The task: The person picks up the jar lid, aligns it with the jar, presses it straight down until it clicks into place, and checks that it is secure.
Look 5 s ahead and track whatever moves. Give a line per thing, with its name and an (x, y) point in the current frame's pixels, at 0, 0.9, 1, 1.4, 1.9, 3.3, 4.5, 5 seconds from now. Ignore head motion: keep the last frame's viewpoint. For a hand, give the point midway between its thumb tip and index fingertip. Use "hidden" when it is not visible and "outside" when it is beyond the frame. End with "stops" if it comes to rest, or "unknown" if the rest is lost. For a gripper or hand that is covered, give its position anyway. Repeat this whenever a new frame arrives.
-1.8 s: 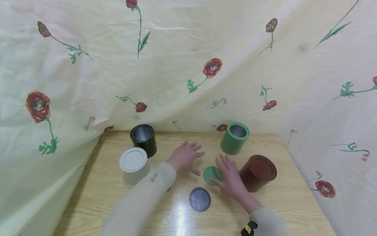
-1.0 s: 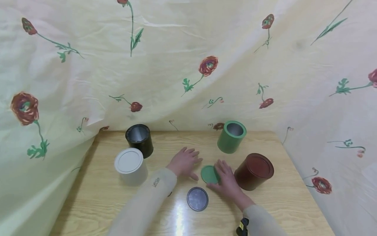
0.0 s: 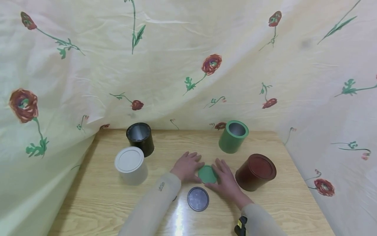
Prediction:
green round lid: (207, 174) (205, 175) (204, 175) (205, 175) (203, 175) (202, 161) (210, 147) (219, 143)

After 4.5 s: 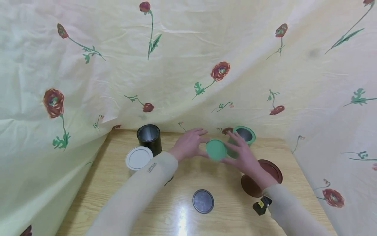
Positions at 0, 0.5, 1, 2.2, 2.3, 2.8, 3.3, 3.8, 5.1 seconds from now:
green round lid: (216, 149) (225, 146) (235, 145) (244, 139) (244, 138) (245, 138) stops
left hand: (217, 148) (225, 145) (236, 145) (244, 138) stops
right hand: (229, 151) (237, 148) (247, 148) (257, 139) (257, 139) (258, 139) (257, 139) stops

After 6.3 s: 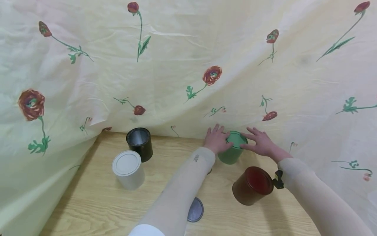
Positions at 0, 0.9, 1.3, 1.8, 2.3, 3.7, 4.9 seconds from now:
left hand: (238, 137) (237, 140) (238, 139) (239, 139) (231, 139) (195, 146) (189, 174)
right hand: (247, 140) (246, 141) (246, 141) (246, 140) (242, 137) (219, 148) (208, 181)

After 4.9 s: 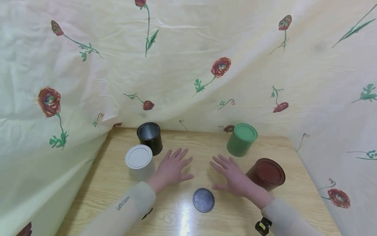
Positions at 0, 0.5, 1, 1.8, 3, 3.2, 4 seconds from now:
left hand: (199, 167) (196, 177) (195, 184) (198, 192) (204, 196) stops
right hand: (217, 174) (217, 182) (219, 190) (218, 197) (215, 200) stops

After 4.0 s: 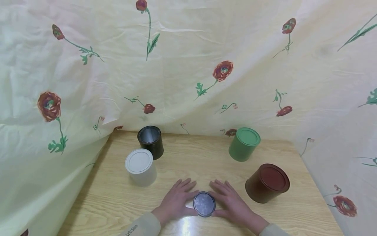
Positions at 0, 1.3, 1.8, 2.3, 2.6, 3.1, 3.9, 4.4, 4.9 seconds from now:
glossy black round lid: (204, 204) (196, 177) (188, 167) (180, 158) (175, 152) (165, 146) (154, 138) (150, 134) (149, 134)
left hand: (205, 203) (196, 177) (189, 166) (181, 157) (175, 152) (166, 146) (154, 137) (150, 134) (150, 134)
right hand: (216, 204) (209, 178) (201, 167) (194, 158) (188, 153) (179, 146) (168, 137) (163, 134) (162, 134)

